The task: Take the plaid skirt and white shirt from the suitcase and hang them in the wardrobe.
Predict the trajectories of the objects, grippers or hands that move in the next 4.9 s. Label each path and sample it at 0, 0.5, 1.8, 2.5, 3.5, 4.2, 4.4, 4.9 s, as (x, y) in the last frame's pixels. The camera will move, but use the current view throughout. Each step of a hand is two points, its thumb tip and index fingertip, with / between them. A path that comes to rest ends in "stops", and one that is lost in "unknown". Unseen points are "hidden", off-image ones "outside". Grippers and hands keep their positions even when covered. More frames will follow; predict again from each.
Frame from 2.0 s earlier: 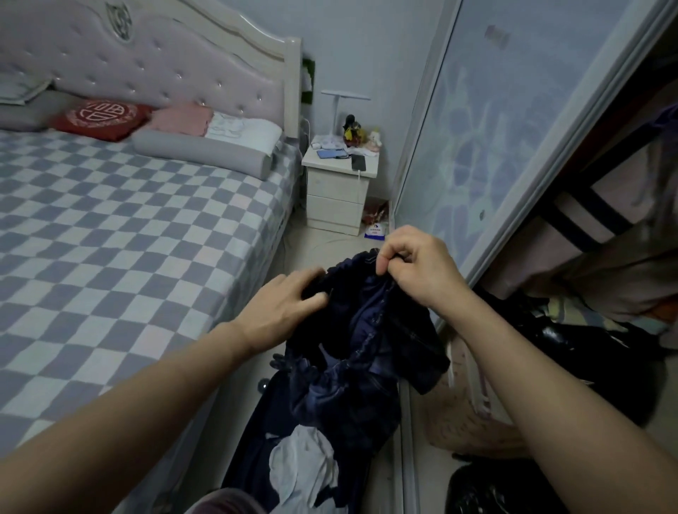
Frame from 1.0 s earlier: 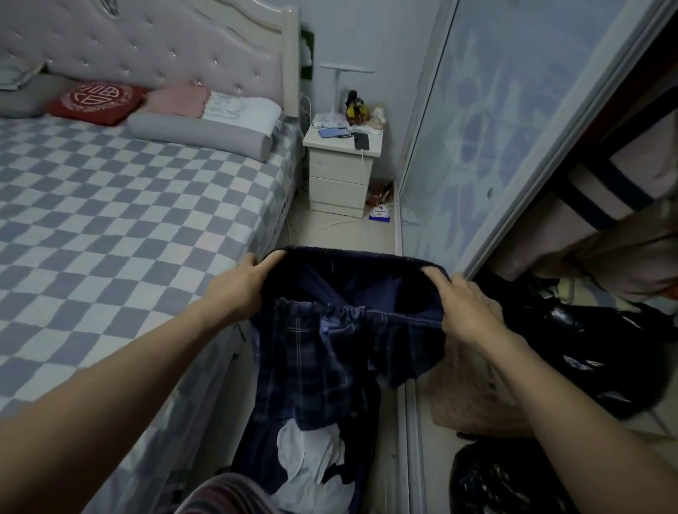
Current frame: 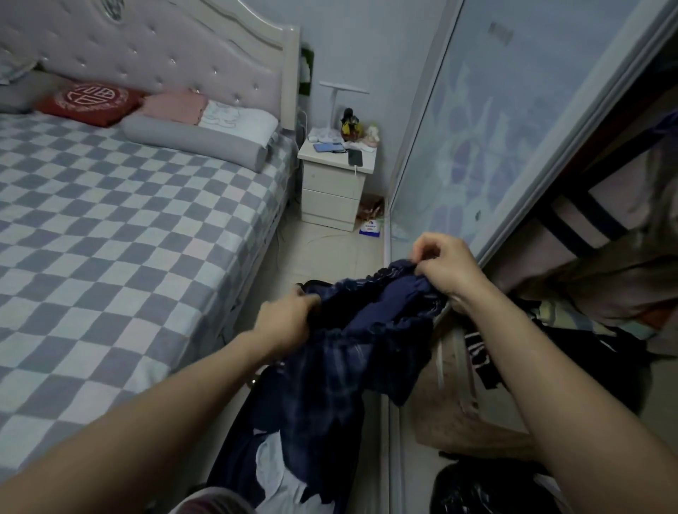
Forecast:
blue plaid skirt: (350, 355) (372, 355) (446, 345) (601, 283) outside outside outside (631, 255)
left hand: (306, 317)/(320, 307) (306, 253)/(319, 262) (400, 276)/(413, 264) (603, 223)/(611, 207) outside outside outside (638, 191)/(647, 194)
right hand: (426, 271)/(413, 263) (499, 306)/(462, 298) (556, 300)/(519, 279) outside outside outside outside outside

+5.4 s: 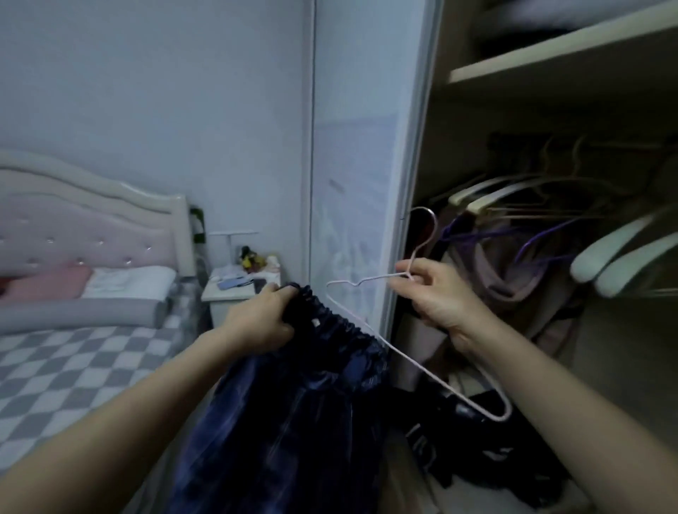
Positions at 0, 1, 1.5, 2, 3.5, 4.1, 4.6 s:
blue plaid skirt: (291, 413) (181, 502) (183, 466) (231, 488) (229, 475) outside outside
thin pink wire hanger: (415, 313) (248, 345) (193, 345) (243, 350) (256, 340) (304, 437) outside
left hand: (293, 325)/(299, 291) (169, 327)/(186, 316) (103, 344)/(125, 317) (186, 336)/(185, 334) (182, 372)/(185, 357) (167, 481)/(169, 463) outside
right hand: (393, 282)/(391, 269) (239, 407)/(223, 397) (303, 387)/(301, 377) (283, 374)/(274, 350) (331, 344)/(330, 349) (301, 425)/(300, 431) outside

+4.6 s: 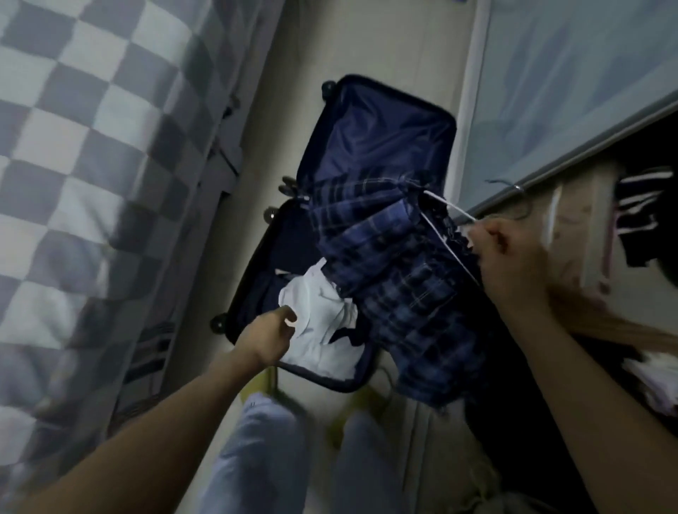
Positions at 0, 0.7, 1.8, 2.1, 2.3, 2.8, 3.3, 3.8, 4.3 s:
blue plaid skirt: (403, 281) (381, 272) hidden hidden hidden hidden hidden hidden hidden
thin pink wire hanger: (461, 228) (423, 251) hidden hidden hidden hidden hidden hidden hidden
left hand: (289, 327)/(292, 321) (317, 306)/(324, 299) unknown
right hand: (472, 226)/(465, 233) (427, 255)/(422, 263) unknown

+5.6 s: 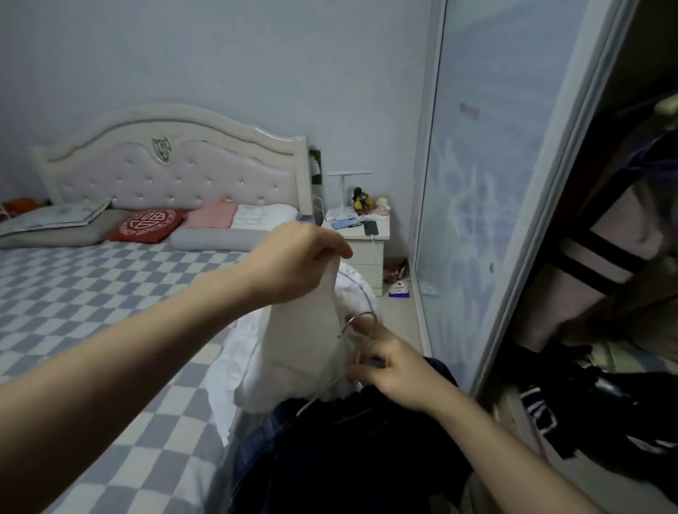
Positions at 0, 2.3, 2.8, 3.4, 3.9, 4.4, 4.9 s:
blue plaid skirt: (350, 456) (336, 461) (353, 437) (363, 413) (379, 436) (380, 392) (413, 415)
white shirt: (291, 339) (262, 448) (283, 349) (363, 306) (307, 319) (327, 271) (307, 308)
thin pink wire hanger: (355, 371) (349, 352) (396, 317) (399, 296) (418, 306) (402, 260) (451, 234)
right hand: (342, 372)/(346, 373) (344, 343)/(354, 350) (388, 312)/(388, 320) (395, 289)/(396, 296) (402, 297)/(411, 310) (386, 246)/(408, 271) (430, 227)/(432, 253)

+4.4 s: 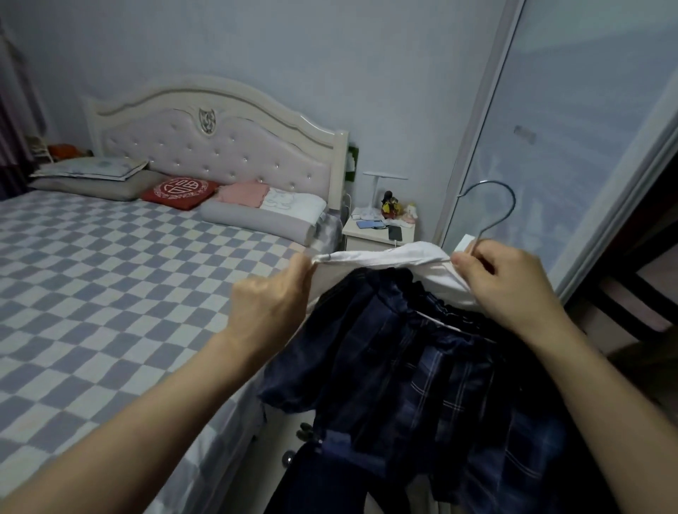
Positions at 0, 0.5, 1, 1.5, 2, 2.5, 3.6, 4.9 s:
blue plaid skirt: (424, 387) (454, 415) (462, 418) (441, 424) (423, 454) (405, 461) (387, 404) (323, 381)
white shirt: (392, 263) (362, 294) (350, 315) (326, 336) (334, 319) (430, 334) (366, 328) (363, 341)
thin pink wire hanger: (466, 265) (522, 248) (504, 261) (449, 285) (425, 328) (377, 313) (362, 243) (320, 261)
left hand: (304, 259)/(297, 264) (294, 257)/(294, 255) (260, 255)/(264, 253) (429, 283)/(440, 271) (423, 287)/(419, 293) (376, 271)/(378, 279) (368, 242)/(357, 247) (317, 253)/(309, 253)
right hand: (451, 249)/(470, 277) (499, 239)/(501, 263) (485, 256)/(483, 277) (432, 275)/(424, 278) (419, 388)/(414, 357) (481, 299)/(469, 298) (410, 352)/(403, 329) (635, 342)/(646, 335)

